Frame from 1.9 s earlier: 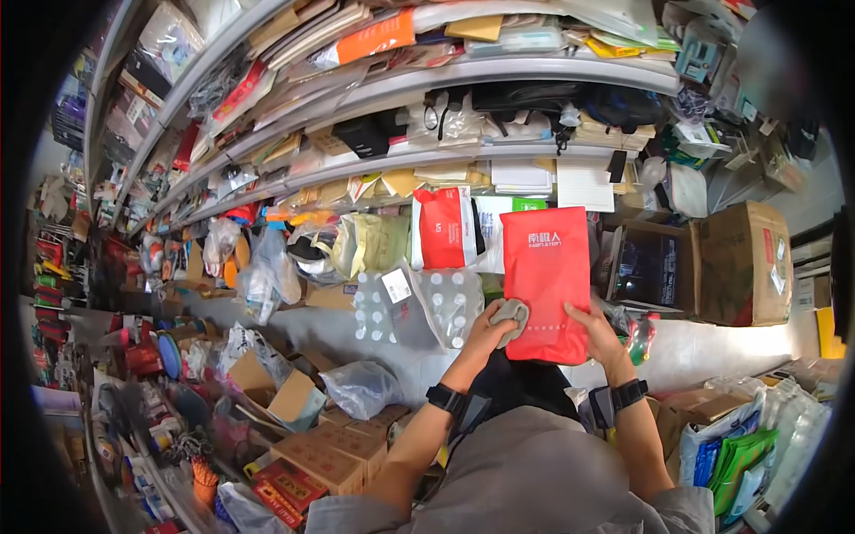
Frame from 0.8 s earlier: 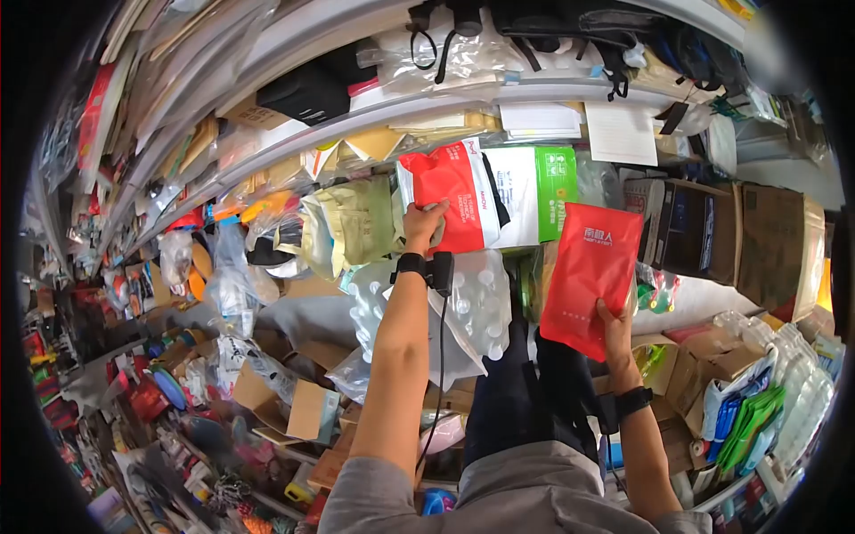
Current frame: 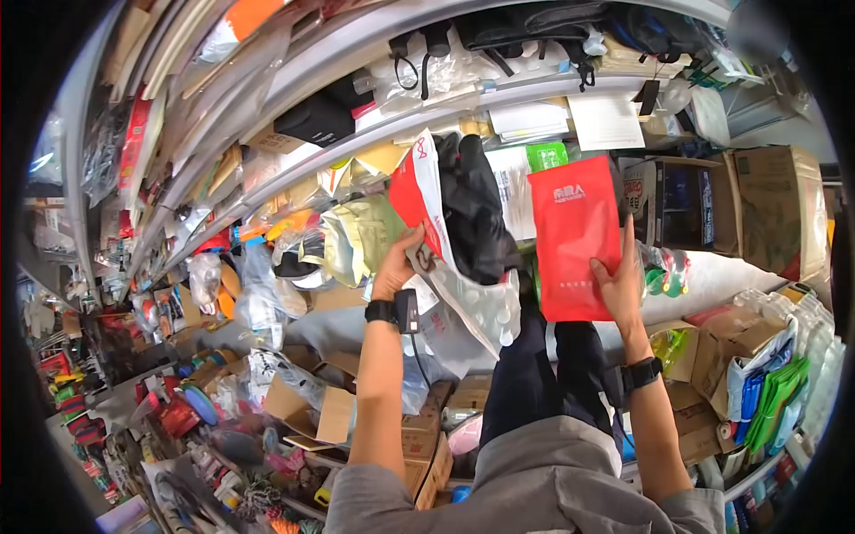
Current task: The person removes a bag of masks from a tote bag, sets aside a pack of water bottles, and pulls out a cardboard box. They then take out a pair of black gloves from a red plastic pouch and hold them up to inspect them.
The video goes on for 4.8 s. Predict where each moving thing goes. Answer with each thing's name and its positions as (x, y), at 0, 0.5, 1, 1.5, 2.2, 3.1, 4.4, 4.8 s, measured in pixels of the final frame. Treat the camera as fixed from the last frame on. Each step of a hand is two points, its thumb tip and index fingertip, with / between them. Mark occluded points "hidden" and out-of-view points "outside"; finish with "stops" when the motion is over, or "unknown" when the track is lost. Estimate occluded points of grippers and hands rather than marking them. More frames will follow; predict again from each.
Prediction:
flat red plastic pouch: (577, 240) (644, 285) (699, 304) (669, 321) (550, 339) (441, 325) (452, 376) (452, 376)
red and white plastic pouch: (438, 207) (536, 274) (592, 290) (609, 360) (509, 379) (357, 425) (624, 350) (664, 330)
small grey cloth: (422, 258) (490, 319) (537, 341) hidden hidden hidden (574, 423) (563, 440)
black leather glove: (476, 214) (593, 310) (639, 342) (620, 414) (510, 418) (369, 427) (655, 429) (577, 452)
left hand: (418, 226)/(426, 228) (490, 283)/(507, 284) (545, 305)/(530, 274) (544, 386)/(602, 364) (470, 405)/(476, 392) (378, 446)/(362, 433) (583, 406)/(590, 383) (498, 423)/(525, 371)
right hand: (598, 259)/(627, 217) (617, 308)/(617, 288) (661, 316)/(661, 309) (656, 324)/(658, 313) (572, 322)/(573, 306) (487, 324)/(479, 300) (723, 304)/(707, 297) (740, 314)/(725, 312)

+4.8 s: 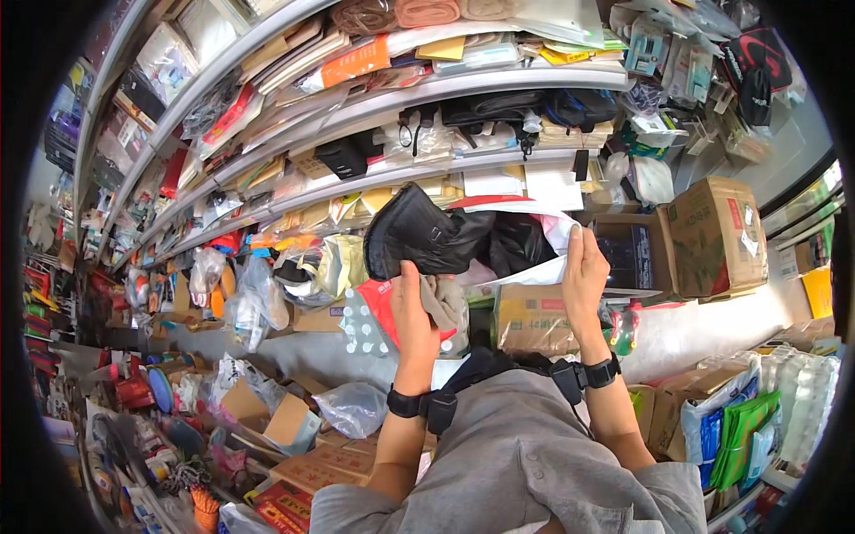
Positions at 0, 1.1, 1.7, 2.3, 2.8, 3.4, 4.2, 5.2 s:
red and white plastic pouch: (514, 243) (470, 268) (471, 265) (425, 264) (424, 273) (415, 281) (473, 288) (530, 315)
small grey cloth: (444, 302) (350, 310) (360, 329) (367, 341) stops
black leather glove: (425, 235) (314, 280) (395, 318) stops
black leather glove: hidden hidden hidden hidden hidden hidden (392, 288) (403, 320)
pair of black fabric sport gloves: hidden (486, 266) (485, 264) (453, 268) (471, 282) (480, 297) (343, 259) (384, 296)
left hand: (399, 262)/(423, 255) (314, 300)/(318, 294) (389, 351)/(396, 334) (385, 292)/(384, 288) (445, 293)/(447, 269) (463, 306)/(465, 272) (329, 281)/(357, 254) (369, 317)/(391, 299)
right hand: (576, 231)/(572, 241) (545, 247)/(545, 258) (542, 250)/(544, 261) (508, 248)/(509, 257) (506, 260)/(510, 266) (501, 264)/(499, 248) (535, 265)/(533, 258) (557, 340)/(575, 316)

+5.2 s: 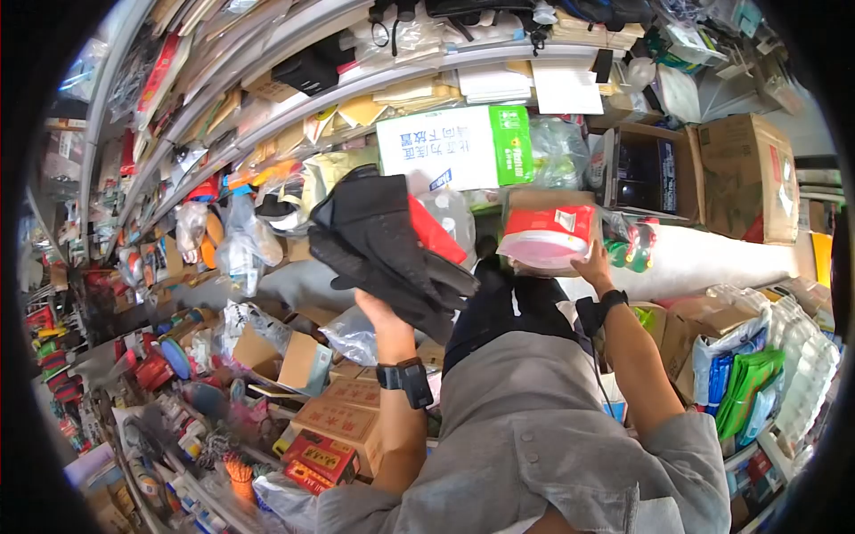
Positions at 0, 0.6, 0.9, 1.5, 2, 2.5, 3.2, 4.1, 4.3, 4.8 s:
red and white plastic pouch: (548, 236) (543, 260) stops
black leather glove: (401, 267) (519, 187) (564, 179) (615, 186) (628, 175) (590, 229) (584, 232) (572, 237) (590, 210) (595, 202)
pair of black fabric sport gloves: (374, 240) (476, 224) (467, 206) (493, 184) (567, 168) (603, 175) (585, 183) (529, 177) (519, 201) (561, 204)
left hand: (358, 270)/(383, 243) (456, 211)/(477, 199) (449, 196)/(463, 182) (483, 198)/(479, 162) (584, 226)/(588, 173) (554, 197)/(541, 171) (506, 170)/(533, 172) (476, 176)/(483, 181) (503, 175)/(492, 190) (538, 191)/(519, 195)
right hand: (575, 261)/(595, 235) (528, 201)/(516, 178) (584, 183)/(575, 164) (624, 196)/(635, 169) (602, 204)/(586, 174) (620, 182)/(591, 169) (611, 195)/(591, 174) (594, 198)/(574, 195) (613, 190)/(595, 178) (591, 197)/(593, 180)

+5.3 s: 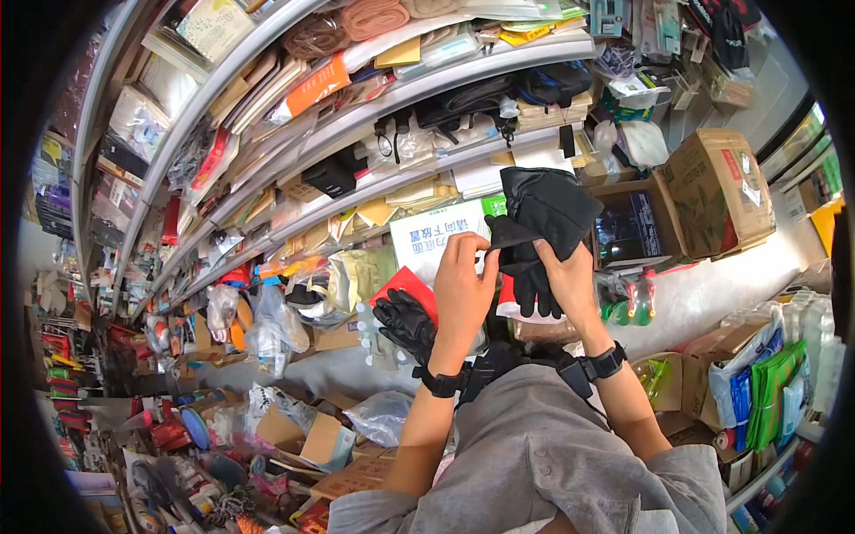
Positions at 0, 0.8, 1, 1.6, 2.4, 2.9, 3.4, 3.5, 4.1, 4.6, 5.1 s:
black leather glove: (544, 238) (554, 240) (556, 251) (533, 263) (551, 235) (579, 251) (574, 257) (569, 258) (532, 250) (472, 255) (495, 238)
pair of black fabric sport gloves: (514, 240) (482, 227) (469, 230) (494, 246) (500, 244) (524, 262) (526, 266) (518, 266) (473, 254) (429, 257) (432, 284)
left hand: (496, 253)/(484, 249) (458, 232)/(462, 219) (444, 227)/(444, 214) (489, 232)/(485, 223) (501, 241)/(470, 217) (487, 258)/(487, 252) (500, 277)/(492, 251) (509, 275)/(492, 246) (447, 259)/(443, 239) (444, 261)/(446, 242) (402, 277)/(421, 265)
right hand: (540, 242)/(546, 227) (552, 237)/(548, 222) (560, 238)/(556, 229) (514, 239)/(504, 233) (530, 239)/(527, 230) (571, 241)/(563, 231) (561, 251)/(550, 239) (555, 251)/(547, 239) (518, 244)/(515, 232) (476, 246)/(474, 243) (506, 234)/(503, 220)

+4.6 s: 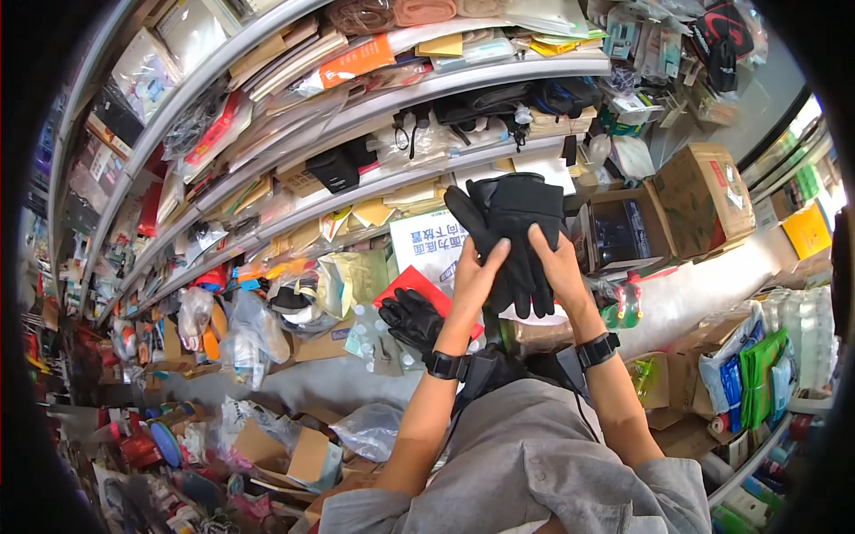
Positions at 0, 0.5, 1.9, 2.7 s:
black leather glove: (525, 238) (550, 221) (485, 278) (509, 244)
pair of black fabric sport gloves: (480, 240) (473, 271) hidden (441, 262)
left hand: (501, 242)/(493, 227) (444, 263)/(459, 252) (458, 276)/(476, 264) (436, 264)/(440, 251)
right hand: (532, 228)/(525, 227) (564, 216)/(555, 205) (524, 256)/(512, 245) (534, 253)/(527, 234)

